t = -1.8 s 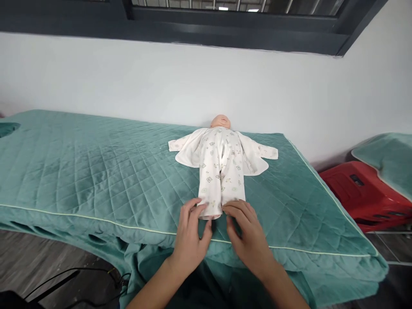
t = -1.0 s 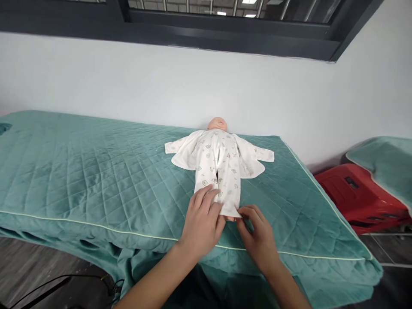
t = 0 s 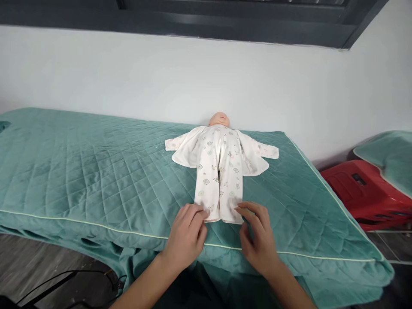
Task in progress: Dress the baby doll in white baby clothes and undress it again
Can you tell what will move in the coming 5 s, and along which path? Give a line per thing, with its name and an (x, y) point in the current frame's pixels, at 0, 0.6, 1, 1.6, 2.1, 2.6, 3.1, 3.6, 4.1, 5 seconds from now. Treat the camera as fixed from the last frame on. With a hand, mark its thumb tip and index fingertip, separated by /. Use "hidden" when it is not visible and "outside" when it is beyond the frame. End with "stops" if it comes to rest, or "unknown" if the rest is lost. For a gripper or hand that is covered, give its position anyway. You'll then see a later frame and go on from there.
white printed baby shirt: (221, 143) (221, 143) (221, 143) (221, 143) (221, 143) (221, 143) (222, 147) (221, 141) (220, 148) (221, 153)
left hand: (201, 220)/(210, 217) (197, 172)/(202, 164) (210, 169)/(211, 161) (210, 166)/(210, 162) (205, 173)/(208, 173) (192, 173)/(202, 175) (179, 156)/(172, 156) (179, 141)/(178, 146) (206, 119)/(208, 127) (218, 124)/(219, 127)
right hand: (245, 223)/(236, 209) (238, 171)/(232, 168) (236, 172)/(229, 168) (231, 174)/(226, 174) (235, 176)/(229, 180) (242, 186)/(230, 189) (258, 161)/(264, 161) (232, 158)/(238, 162) (224, 124)/(231, 133) (222, 124)/(223, 129)

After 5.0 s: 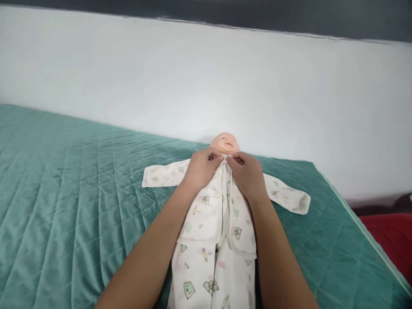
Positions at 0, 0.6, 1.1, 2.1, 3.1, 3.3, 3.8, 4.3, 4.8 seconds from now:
left hand: (222, 156)/(223, 160) (224, 157)/(227, 159) (224, 161)/(228, 160) (220, 160)/(229, 160) (227, 177)/(226, 180) (227, 178)/(227, 182) (226, 178)/(226, 181) (227, 178)/(223, 180) (228, 178)/(225, 176)
right hand: (228, 157)/(228, 164) (232, 160)/(227, 158) (230, 160)/(227, 159) (228, 170)/(229, 162) (230, 186)/(229, 185) (231, 183)/(231, 188) (232, 180)/(230, 181) (231, 180)/(227, 178) (227, 185)/(228, 180)

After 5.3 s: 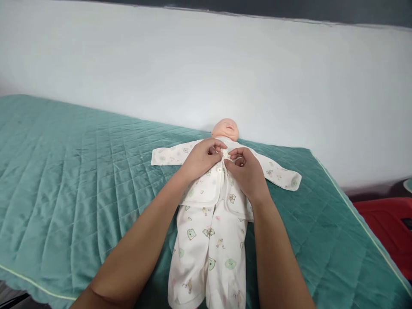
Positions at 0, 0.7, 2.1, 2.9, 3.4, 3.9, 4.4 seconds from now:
left hand: (221, 155)/(227, 149) (225, 168)/(222, 169) (230, 174)/(223, 174) (227, 175)/(219, 179) stops
right hand: (226, 160)/(230, 156) (228, 174)/(234, 181) (227, 174)/(224, 171) (222, 179)/(225, 176) (219, 182)/(225, 182) (228, 173)/(228, 177) (226, 174)/(225, 174)

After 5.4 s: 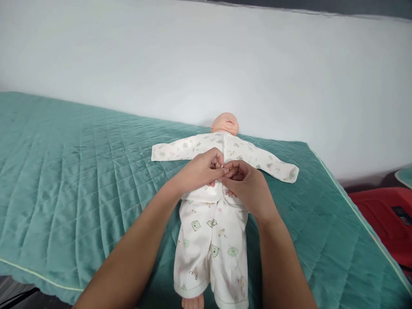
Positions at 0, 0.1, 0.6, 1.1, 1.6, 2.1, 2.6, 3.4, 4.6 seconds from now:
white printed baby shirt: (222, 156) (222, 157) (222, 161) (223, 161) (222, 166) stops
left hand: (230, 170)/(221, 167) (229, 170)/(220, 166) (220, 170)/(220, 164) (220, 169)/(221, 163) (225, 155)/(230, 145) (229, 147)/(233, 136) (222, 143)/(225, 131) (165, 157)/(162, 143) outside
right hand: (221, 177)/(223, 171) (219, 178)/(222, 171) (227, 165)/(226, 162) (232, 162)/(231, 161) (238, 160)/(241, 148) (220, 168)/(230, 147) (227, 144)/(225, 136) (284, 175)/(286, 167) unknown

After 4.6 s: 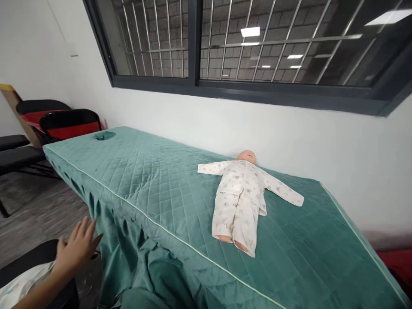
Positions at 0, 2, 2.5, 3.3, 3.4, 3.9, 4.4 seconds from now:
white baby garment with teal prints: (23, 286) (309, 240) (331, 258) stops
left hand: (107, 233)/(115, 213) (250, 216)/(252, 200) (243, 166)/(246, 163) (245, 162)/(252, 162) (246, 162)/(252, 162) (245, 163)/(252, 163) (247, 166)/(249, 168)

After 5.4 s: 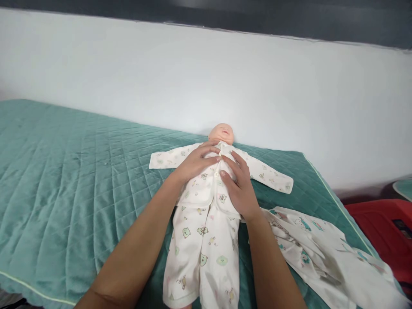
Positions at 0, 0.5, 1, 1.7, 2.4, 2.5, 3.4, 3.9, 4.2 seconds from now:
left hand: (220, 157)/(224, 154) (217, 158)/(225, 154) (218, 157)/(228, 157) (223, 157)/(224, 155) (216, 177)/(220, 175) (216, 178)/(220, 175) (219, 177)/(220, 175) (219, 180)/(227, 181) (218, 178)/(219, 177)
right hand: (222, 171)/(221, 155) (221, 172)/(219, 155) (226, 168)/(222, 158) (225, 169)/(222, 160) (221, 175)/(221, 178) (220, 176)/(222, 178) (221, 175)/(226, 163) (225, 172)/(228, 158) (222, 174)/(227, 169)

